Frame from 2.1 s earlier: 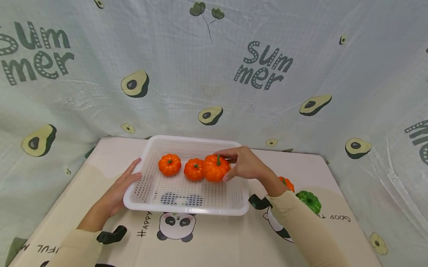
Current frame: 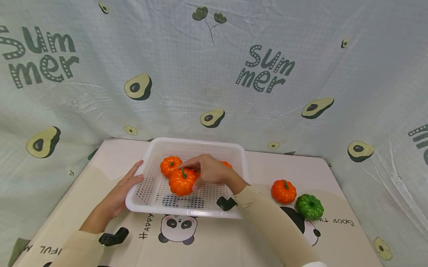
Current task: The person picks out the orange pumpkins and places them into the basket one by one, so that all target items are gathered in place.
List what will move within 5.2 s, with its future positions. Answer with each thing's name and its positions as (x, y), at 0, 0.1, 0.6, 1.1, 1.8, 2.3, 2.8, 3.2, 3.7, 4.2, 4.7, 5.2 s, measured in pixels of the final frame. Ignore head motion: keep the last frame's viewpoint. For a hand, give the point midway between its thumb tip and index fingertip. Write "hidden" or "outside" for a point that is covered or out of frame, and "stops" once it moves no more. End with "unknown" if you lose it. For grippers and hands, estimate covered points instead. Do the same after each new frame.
orange pumpkin with green stem: (183, 181) (182, 181) (178, 184) (176, 185) (174, 187) (174, 189) (173, 190) stops
right hand: (183, 181) (182, 181) (177, 182) (176, 183) (174, 184) (173, 185) (172, 188) (172, 188) (173, 188) (173, 188) (173, 185) (179, 180)

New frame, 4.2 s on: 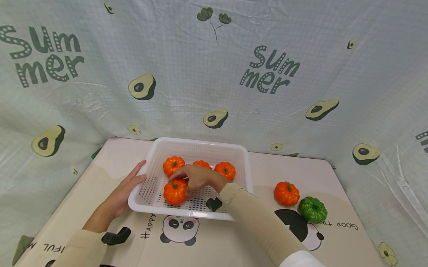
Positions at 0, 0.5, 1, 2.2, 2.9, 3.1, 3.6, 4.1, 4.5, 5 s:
right hand: (175, 188) (176, 185) (182, 180) (199, 180) (213, 180) (217, 180) (224, 180) (232, 180) (241, 179) (255, 179)

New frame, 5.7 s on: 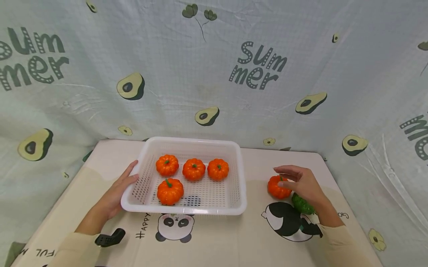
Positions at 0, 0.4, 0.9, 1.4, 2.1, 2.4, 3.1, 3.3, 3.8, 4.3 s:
orange pumpkin with green stem: (280, 187) (280, 187) (279, 187) (279, 184) (275, 182) (273, 182) (268, 183) (265, 183) (261, 184) (256, 183)
right hand: (273, 176) (279, 180) (275, 186) (275, 183) (270, 181) (269, 181) (264, 181) (262, 182) (257, 182) (252, 181)

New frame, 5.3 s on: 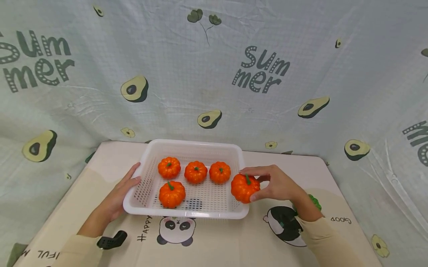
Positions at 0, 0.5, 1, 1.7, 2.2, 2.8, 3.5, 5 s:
orange pumpkin with green stem: (245, 188) (239, 188) (233, 188) (226, 188) (222, 189) (217, 191) (214, 192) (210, 195)
right hand: (241, 186) (234, 186) (229, 186) (221, 187) (217, 187) (213, 190) (209, 192) (204, 197)

